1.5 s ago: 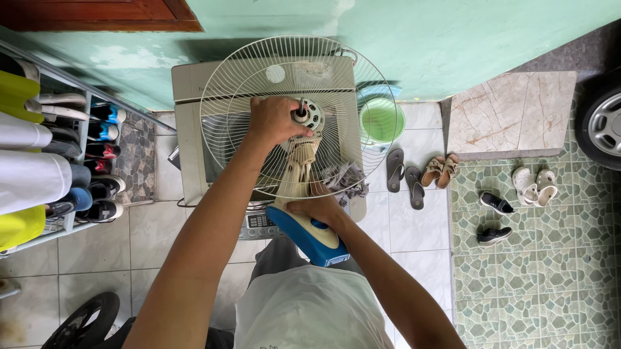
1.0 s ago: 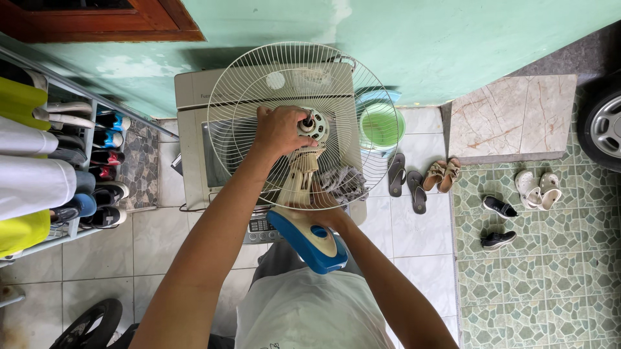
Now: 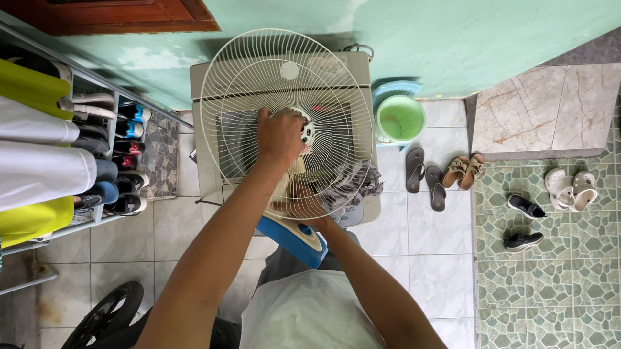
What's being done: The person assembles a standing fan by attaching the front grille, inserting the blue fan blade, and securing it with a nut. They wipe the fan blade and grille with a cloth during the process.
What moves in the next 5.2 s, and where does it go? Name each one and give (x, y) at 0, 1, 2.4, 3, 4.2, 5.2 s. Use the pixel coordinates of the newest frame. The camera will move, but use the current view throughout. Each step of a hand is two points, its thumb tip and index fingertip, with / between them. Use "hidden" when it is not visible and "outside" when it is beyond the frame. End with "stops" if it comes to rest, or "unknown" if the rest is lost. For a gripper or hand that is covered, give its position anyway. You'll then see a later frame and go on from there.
cream and blue fan body: (283, 194) (259, 195) stops
white wire fan grille: (287, 124) (259, 125) (253, 119) (253, 123) (260, 127) (269, 130)
gray cloth: (352, 185) (352, 185) (289, 142) (298, 148) hidden hidden
left hand: (306, 150)/(299, 128) (281, 150)/(270, 119) (264, 144)/(255, 114) (273, 153)/(258, 107) (265, 168)/(261, 113) (273, 162)/(267, 113)
right hand: (279, 202)/(287, 190) (322, 196)/(312, 180) (296, 139)/(292, 130) (329, 145)/(322, 137) (283, 150)/(279, 127) (286, 151)/(287, 130)

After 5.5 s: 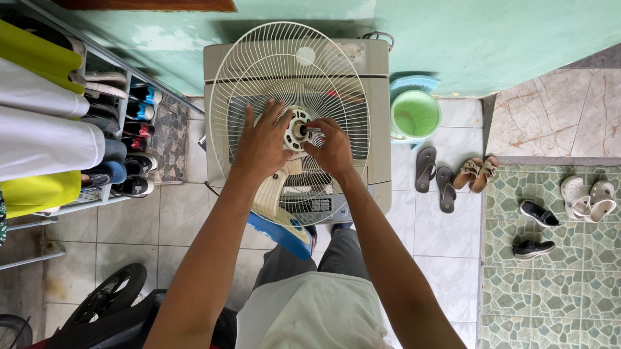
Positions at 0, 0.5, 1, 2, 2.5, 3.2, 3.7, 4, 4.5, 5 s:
cream and blue fan body: (273, 190) (261, 186) (252, 189) (248, 188) (249, 190) (249, 189) (253, 191) (253, 191) hidden hidden
white wire fan grille: (290, 124) (272, 121) (259, 122) (253, 118) (252, 119) (255, 119) (253, 128) (253, 128) hidden hidden
gray cloth: hidden (312, 128) (312, 128) (292, 134) (290, 135) (290, 147) (290, 147) (290, 147) hidden hidden
left hand: (295, 156)/(290, 110) (274, 167)/(274, 112) (251, 167)/(256, 110) (236, 162)/(238, 96) (240, 164)/(238, 98) (249, 156)/(230, 95) (392, 214)/(379, 158) (466, 287)/(470, 236) outside outside
right hand: (304, 145)/(307, 125) (351, 104)/(347, 95) (359, 107)/(361, 95) (290, 141)/(292, 139) (299, 144)/(295, 132) (299, 190)/(297, 187) (408, 192)/(407, 170) (474, 270)/(475, 245) outside outside

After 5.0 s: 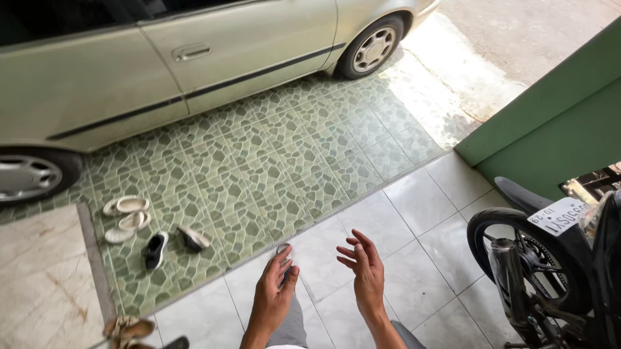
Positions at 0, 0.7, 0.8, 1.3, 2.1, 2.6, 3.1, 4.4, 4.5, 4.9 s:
white plastic lock nut: hidden hidden outside outside (360, 3) outside (452, 138) outside outside hidden
left hand: (296, 266)/(290, 247) (372, 76)/(368, 70) (371, 70)/(367, 66) (372, 32)/(367, 33) (364, 7)/(351, 10) (360, 18)/(346, 16) (441, 144)/(442, 147) outside outside unknown
right hand: (360, 243)/(354, 230) (384, 97)/(380, 93) (388, 82)/(384, 78) (389, 38)/(387, 36) (350, 24)/(353, 8) outside/(350, 9) (412, 146)/(405, 165) outside outside unknown

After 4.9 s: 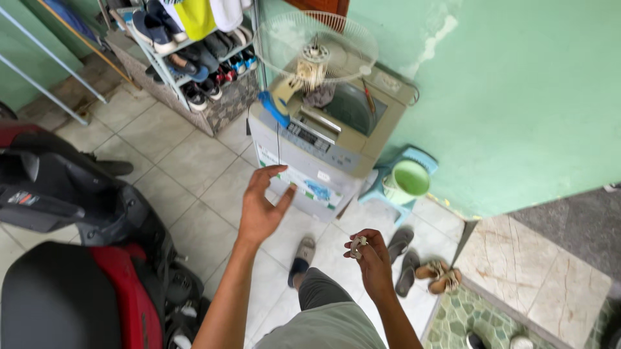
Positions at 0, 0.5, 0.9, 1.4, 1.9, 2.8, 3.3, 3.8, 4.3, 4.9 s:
cream and blue fan body: (291, 85) (291, 85) (276, 89) (284, 114) (311, 143) (318, 147) (318, 151) (314, 145) stops
white wire fan grille: (315, 48) (315, 48) (314, 60) (322, 83) (342, 109) (348, 112) (344, 115) stops
left hand: (291, 190)/(283, 171) (252, 75)/(249, 66) (274, 71)/(282, 55) (287, 86)/(294, 71) (321, 120)/(324, 105) (326, 133)/(327, 113) (328, 127)/(327, 119) (259, 53)/(286, 66) (289, 41)/(297, 45) (281, 49)/(289, 51)
right hand: (361, 246)/(359, 236) (307, 100)/(310, 102) (291, 70)/(319, 59) (316, 80)/(323, 78) (361, 110)/(362, 105) (338, 84)/(350, 68) (331, 81)/(351, 66) (328, 82)/(350, 66) stops

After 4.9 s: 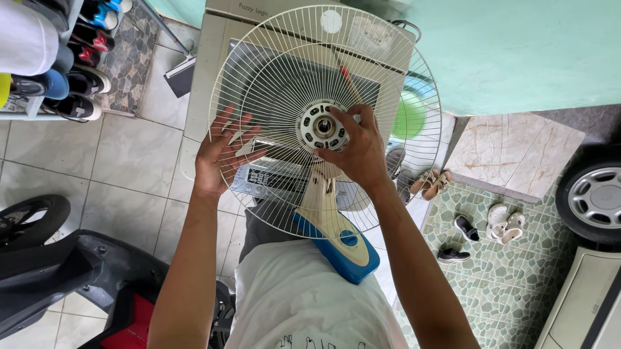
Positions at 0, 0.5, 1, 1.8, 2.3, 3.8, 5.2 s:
white plastic lock nut: hidden (355, 131) (350, 130) (345, 132) (346, 135) (331, 130) (328, 135)
left hand: (227, 133)/(231, 106) (226, 136)/(231, 109) (225, 144)/(228, 118) (230, 149)/(233, 123) (326, 152)/(310, 103) (337, 163)/(320, 112) (338, 164)/(306, 98)
right hand: (315, 155)/(334, 111) (353, 136)/(339, 114) (344, 133)/(332, 113) (331, 141)/(328, 115) (332, 147)/(325, 117) (335, 151)/(321, 123) (326, 158)/(324, 115)

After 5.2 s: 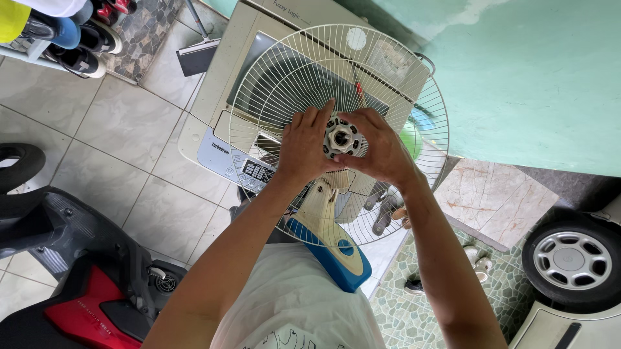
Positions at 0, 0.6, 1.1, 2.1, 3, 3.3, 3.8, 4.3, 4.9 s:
left hand: (344, 170)/(330, 100) (346, 170)/(329, 101) (347, 171)/(329, 102) (344, 169)/(329, 103) (343, 166)/(334, 105) (344, 167)/(334, 106) (341, 164)/(335, 104) (342, 165)/(337, 105) (332, 159)/(326, 97)
right hand: (337, 161)/(344, 120) (351, 163)/(368, 153) (354, 157)/(365, 129) (358, 154)/(363, 136) (328, 142)/(353, 131) (338, 155)/(344, 124) (328, 149)/(355, 120) (332, 138)/(355, 134) (335, 151)/(342, 125)

